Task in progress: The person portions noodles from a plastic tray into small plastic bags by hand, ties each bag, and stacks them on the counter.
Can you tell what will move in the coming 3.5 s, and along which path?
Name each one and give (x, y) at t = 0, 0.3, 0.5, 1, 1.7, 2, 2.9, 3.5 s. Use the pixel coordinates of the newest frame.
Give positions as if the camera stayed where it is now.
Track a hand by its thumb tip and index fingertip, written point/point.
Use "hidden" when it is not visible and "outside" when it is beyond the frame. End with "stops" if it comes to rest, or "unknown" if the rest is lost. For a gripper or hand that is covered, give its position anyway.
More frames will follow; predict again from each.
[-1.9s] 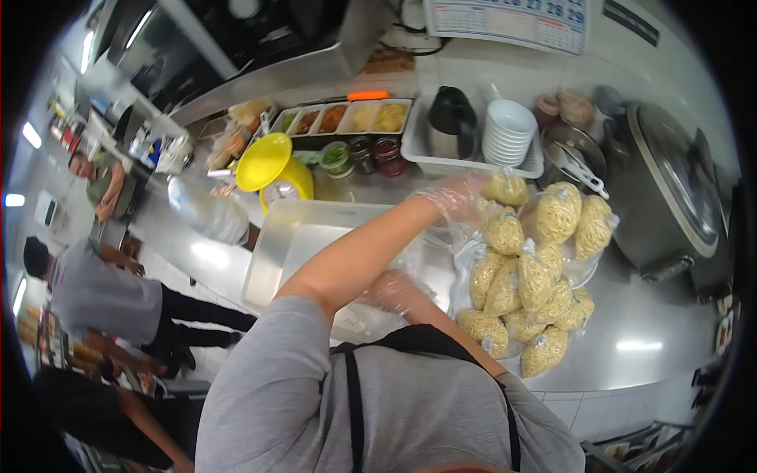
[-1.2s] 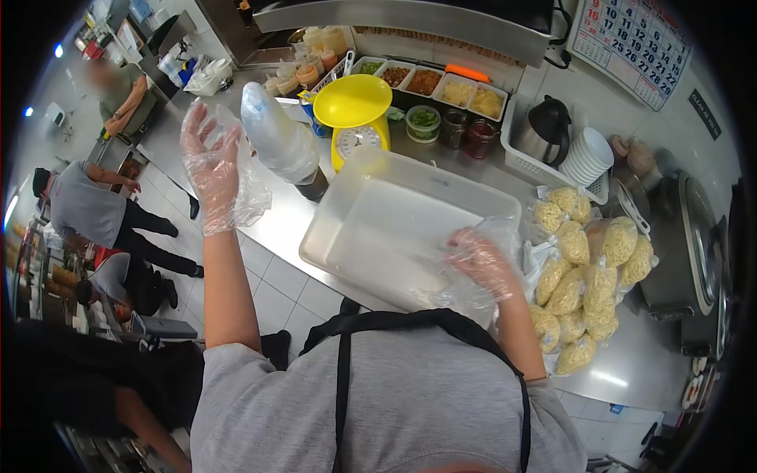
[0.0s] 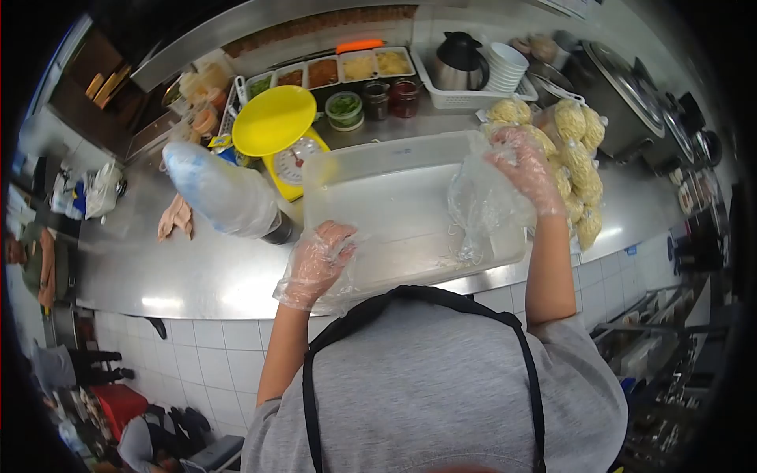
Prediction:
large translucent plastic tray: (412, 216) (412, 217) (404, 224) (410, 213) (395, 218) stops
crumpled clear plastic bag: (477, 201) (477, 194) (455, 150) (438, 220) (409, 233) (298, 300) (157, 401) (128, 411)
left hand: (354, 251)/(354, 236) (356, 249)/(356, 236) (355, 247)/(356, 233) (347, 240)/(349, 229) (410, 241)/(381, 198) (276, 301)/(261, 281) (144, 394)/(147, 388) (122, 409)/(123, 407)
right hand: (487, 166)/(492, 146) (504, 176)/(501, 157) (482, 159)/(475, 146) (461, 221)/(448, 188) (424, 231)/(399, 216) (359, 259)/(317, 203) (126, 399)/(103, 379) (103, 409)/(90, 395)

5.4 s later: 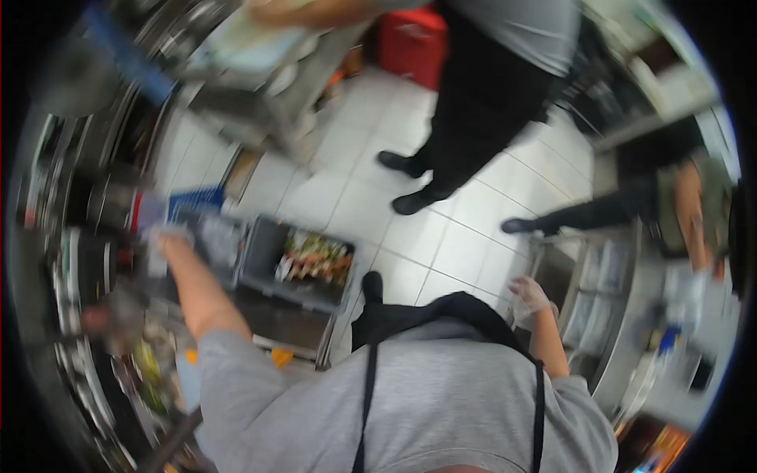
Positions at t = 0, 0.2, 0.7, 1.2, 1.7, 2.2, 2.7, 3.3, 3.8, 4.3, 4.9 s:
crumpled clear plastic bag: (154, 242) (171, 228) hidden hidden hidden hidden hidden hidden hidden hidden hidden
thin translucent plastic bag with blue print: hidden hidden hidden hidden (698, 295) (699, 291) (713, 277) (663, 391) (616, 424) (596, 430) (598, 429)
left hand: (188, 236)/(182, 238) (214, 236)/(210, 230) (517, 316)/(519, 311) (697, 327)/(697, 324) (707, 296)/(709, 296) (702, 300)/(702, 295) (730, 269)/(731, 265) (672, 385)/(665, 391) (610, 409)/(604, 411) (610, 426)/(603, 426) (607, 420)/(606, 424)
right hand: (515, 293)/(510, 287) (523, 300)/(524, 295) (506, 419)/(508, 415) (494, 433)/(491, 431) (529, 417)/(525, 414) (523, 405)/(522, 405) (543, 404)/(537, 406) (614, 406)/(602, 407) (618, 421)/(610, 422) (601, 413)/(601, 419) (603, 408)/(601, 415)

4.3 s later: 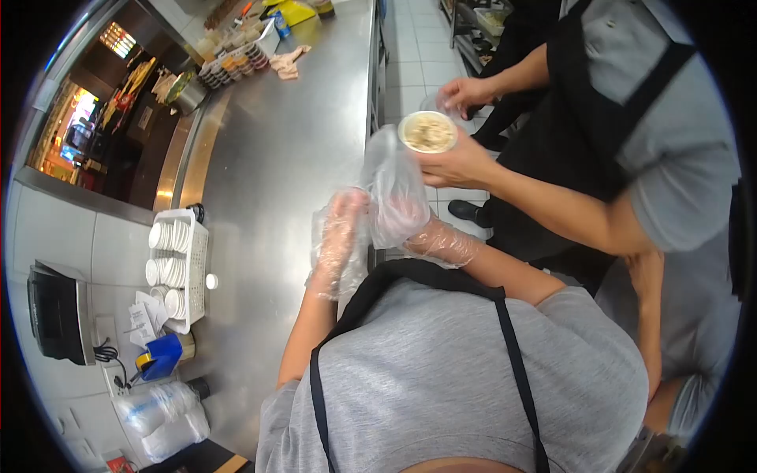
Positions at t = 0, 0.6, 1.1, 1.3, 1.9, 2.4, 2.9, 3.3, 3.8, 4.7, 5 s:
thin translucent plastic bag with blue print: (390, 189) (383, 190) (380, 232) (341, 241) (358, 244) (321, 268) (290, 279) (286, 300) (275, 307) (244, 332) (285, 281)
left hand: (358, 198)/(362, 197) (355, 211)/(344, 200) (348, 217)/(353, 205) (288, 212)/(289, 195) (338, 239)/(338, 229) (268, 248)/(266, 233) (218, 266)/(218, 249) (284, 269)/(273, 264) (232, 293)/(224, 288) (197, 340)/(187, 336) (285, 352)/(261, 330)
right hand: (380, 227)/(369, 212) (401, 241)/(392, 224) (410, 271)/(403, 239) (407, 282)/(398, 258) (345, 253)/(335, 199) (377, 232)/(362, 226) (364, 232)/(356, 228) (306, 305)/(266, 251) (310, 310)/(296, 302) (288, 303)/(271, 292) (274, 209)/(269, 198)

